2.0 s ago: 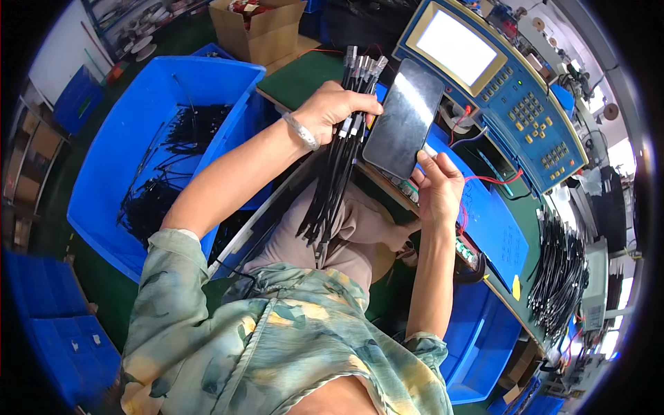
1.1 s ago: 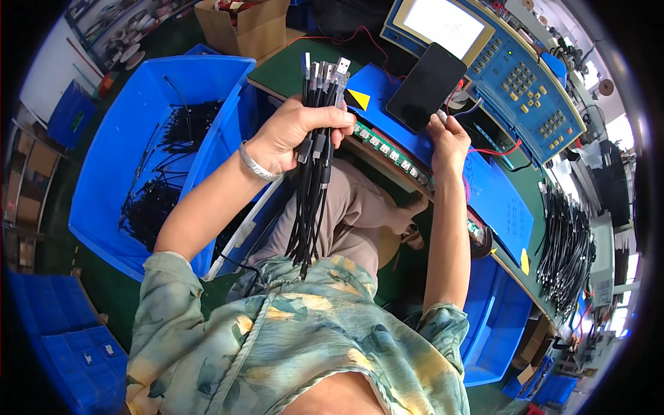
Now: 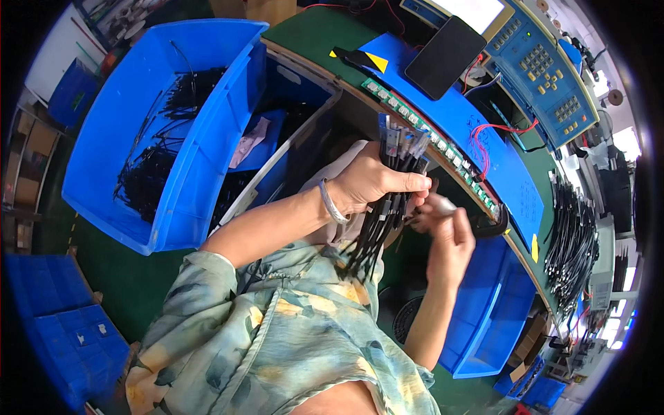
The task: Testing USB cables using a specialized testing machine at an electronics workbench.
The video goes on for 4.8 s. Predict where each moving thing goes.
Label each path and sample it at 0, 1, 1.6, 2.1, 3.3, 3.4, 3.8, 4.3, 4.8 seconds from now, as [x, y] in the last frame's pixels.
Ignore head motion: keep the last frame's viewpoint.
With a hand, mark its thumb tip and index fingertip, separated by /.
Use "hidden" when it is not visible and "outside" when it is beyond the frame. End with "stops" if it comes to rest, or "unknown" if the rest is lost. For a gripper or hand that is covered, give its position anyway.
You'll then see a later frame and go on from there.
bundle of black USB cables: [389, 197] [430, 196] [404, 200] [404, 195] [414, 191] stops
left hand: [426, 183]/[426, 178] [445, 204]/[440, 191] [435, 192]/[432, 193] [438, 184]/[435, 184] [445, 171]/[441, 172] stops
right hand: [438, 216]/[432, 202] [462, 210]/[464, 203] [424, 232]/[427, 227] [413, 224]/[421, 226] [461, 198]/[452, 200] [459, 197]/[449, 201] [455, 197]/[448, 206] [463, 193]/[456, 193] [462, 197]/[454, 202]

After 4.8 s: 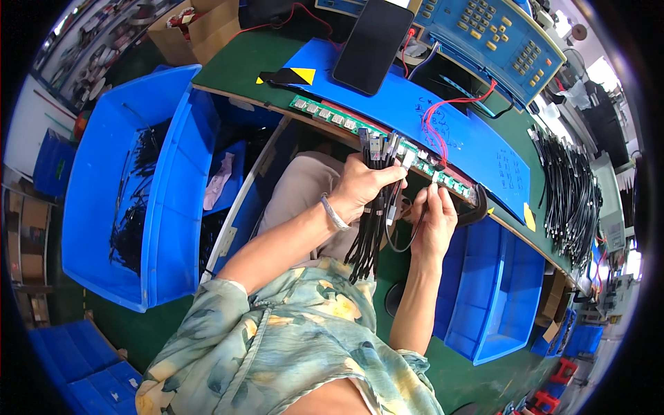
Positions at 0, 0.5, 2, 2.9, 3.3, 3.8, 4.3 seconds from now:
bundle of black USB cables: [376, 201] [363, 218] [361, 232] [365, 216] [368, 206] stops
black USB cable: [399, 250] [434, 266] hidden hidden hidden hidden hidden
black USB cable: hidden hidden [419, 247] [398, 256] [398, 255] [395, 252] [392, 250]
left hand: [404, 172]/[402, 173] [394, 203]/[394, 201] [391, 207]/[387, 210] [400, 192]/[395, 193] [400, 186]/[396, 187] stops
right hand: [432, 191]/[425, 198] [420, 243]/[424, 252] [472, 250]/[460, 248] [435, 208]/[427, 224] [437, 203]/[427, 217] [436, 199]/[425, 211] [426, 196]/[419, 207]

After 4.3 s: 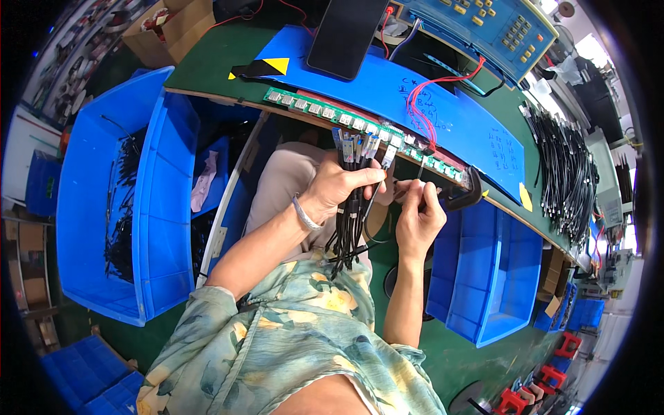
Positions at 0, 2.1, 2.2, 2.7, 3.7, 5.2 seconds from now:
bundle of black USB cables: [353, 195] [349, 210] [339, 208] [327, 198] [321, 183] [350, 224]
black USB cable: [384, 242] [383, 257] [389, 253] [473, 289] hidden hidden
left hand: [382, 172]/[380, 174] [380, 185]/[377, 189] [364, 177]/[363, 179] [325, 150]/[325, 152] [327, 141]/[325, 147] [383, 220]/[382, 212]
right hand: [415, 183]/[409, 194] [435, 206]/[428, 221] [455, 214]/[449, 230] [563, 298]/[550, 310] [368, 261]/[363, 271] [415, 225]/[410, 224]

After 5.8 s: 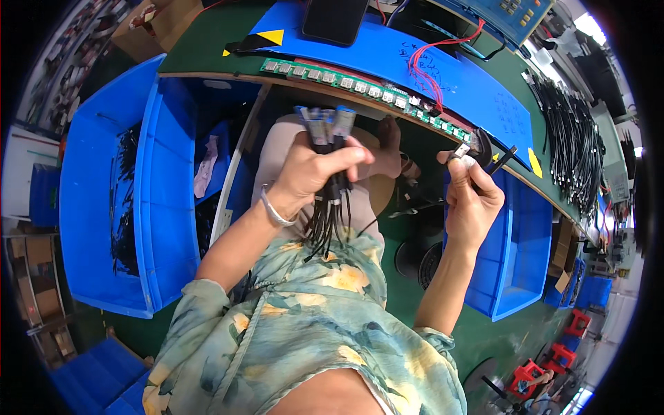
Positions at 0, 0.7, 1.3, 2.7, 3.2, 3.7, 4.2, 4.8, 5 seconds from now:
bundle of black USB cables: [330, 179] [360, 192] [351, 183] [355, 166] [365, 163] [368, 159] [369, 155] stops
black USB cable: [452, 192] [388, 217] [404, 204] [392, 218] [394, 215] [396, 212] [397, 206] [399, 203] [398, 200]
left hand: [364, 154]/[365, 155] [395, 171]/[394, 167] [362, 154]/[371, 150] [383, 139]/[378, 140] [392, 134]/[391, 139] [396, 129]/[396, 134] [397, 124]/[397, 127] stops
right hand: [450, 161]/[446, 159] [385, 214]/[391, 228] [423, 213]/[408, 217] [434, 156]/[424, 160] [433, 151]/[423, 155] [433, 148]/[424, 152] [431, 137]/[421, 144] [431, 145]/[417, 154] [431, 136]/[422, 149]

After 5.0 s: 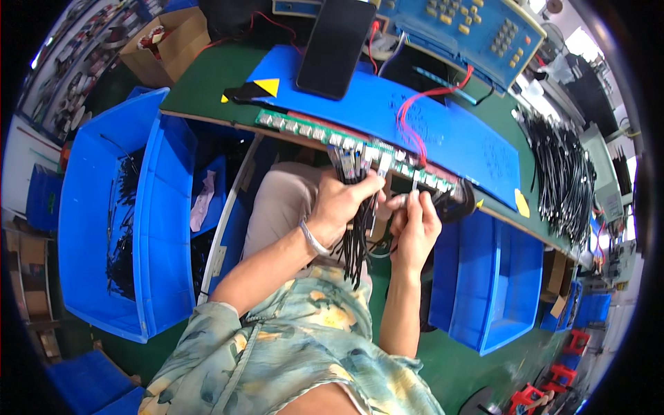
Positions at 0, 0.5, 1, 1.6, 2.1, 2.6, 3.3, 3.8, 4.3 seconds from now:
bundle of black USB cables: [356, 211] [359, 220] [348, 217] [354, 244] [347, 241] [355, 262] [315, 257] [347, 228] [353, 217]
black USB cable: [381, 255] [382, 262] [369, 265] hidden hidden hidden hidden hidden hidden
black USB cable: hidden hidden hidden hidden [382, 231] [395, 248] [371, 285] [379, 282] [376, 267]
left hand: [381, 180]/[379, 183] [385, 189]/[381, 194] [377, 186]/[376, 191] [379, 232]/[386, 227] [379, 231]/[382, 224] [376, 240]/[376, 239] [336, 239]/[332, 239] [381, 211]/[374, 209] [385, 192]/[378, 191]
right hand: [415, 194]/[405, 207] [417, 199]/[408, 210] [408, 216]/[406, 227] [391, 220]/[390, 223] [396, 216]/[393, 211] [416, 248]/[406, 254] [440, 242]/[434, 240] [415, 223]/[408, 228] unknown

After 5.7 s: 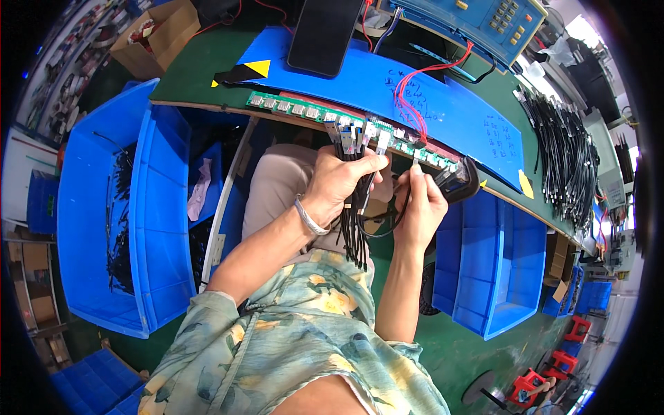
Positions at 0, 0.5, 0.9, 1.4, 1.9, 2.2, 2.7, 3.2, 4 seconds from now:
bundle of black USB cables: [354, 187] [347, 197] [341, 213] [349, 227] [342, 219] [344, 227] [343, 216] [349, 224] [337, 224]
black USB cable: [377, 236] [371, 249] hidden hidden hidden hidden hidden hidden hidden
black USB cable: hidden hidden hidden hidden [366, 218] [367, 216] [369, 225] [375, 249] [389, 229]
left hand: [384, 157]/[379, 161] [383, 167]/[376, 169] [375, 196]/[374, 197] [383, 220]/[394, 200] [369, 203]/[373, 199] [377, 209]/[376, 197] [377, 198]/[378, 192] [376, 202]/[384, 202] [351, 196]/[359, 196]
right hand: [417, 169]/[404, 181] [413, 194]/[398, 216] [423, 230]/[418, 238] [385, 194]/[389, 187] [386, 201]/[391, 189] [382, 200]/[389, 195] [398, 193]/[396, 196] [376, 243]/[377, 248] [401, 233]/[388, 234]

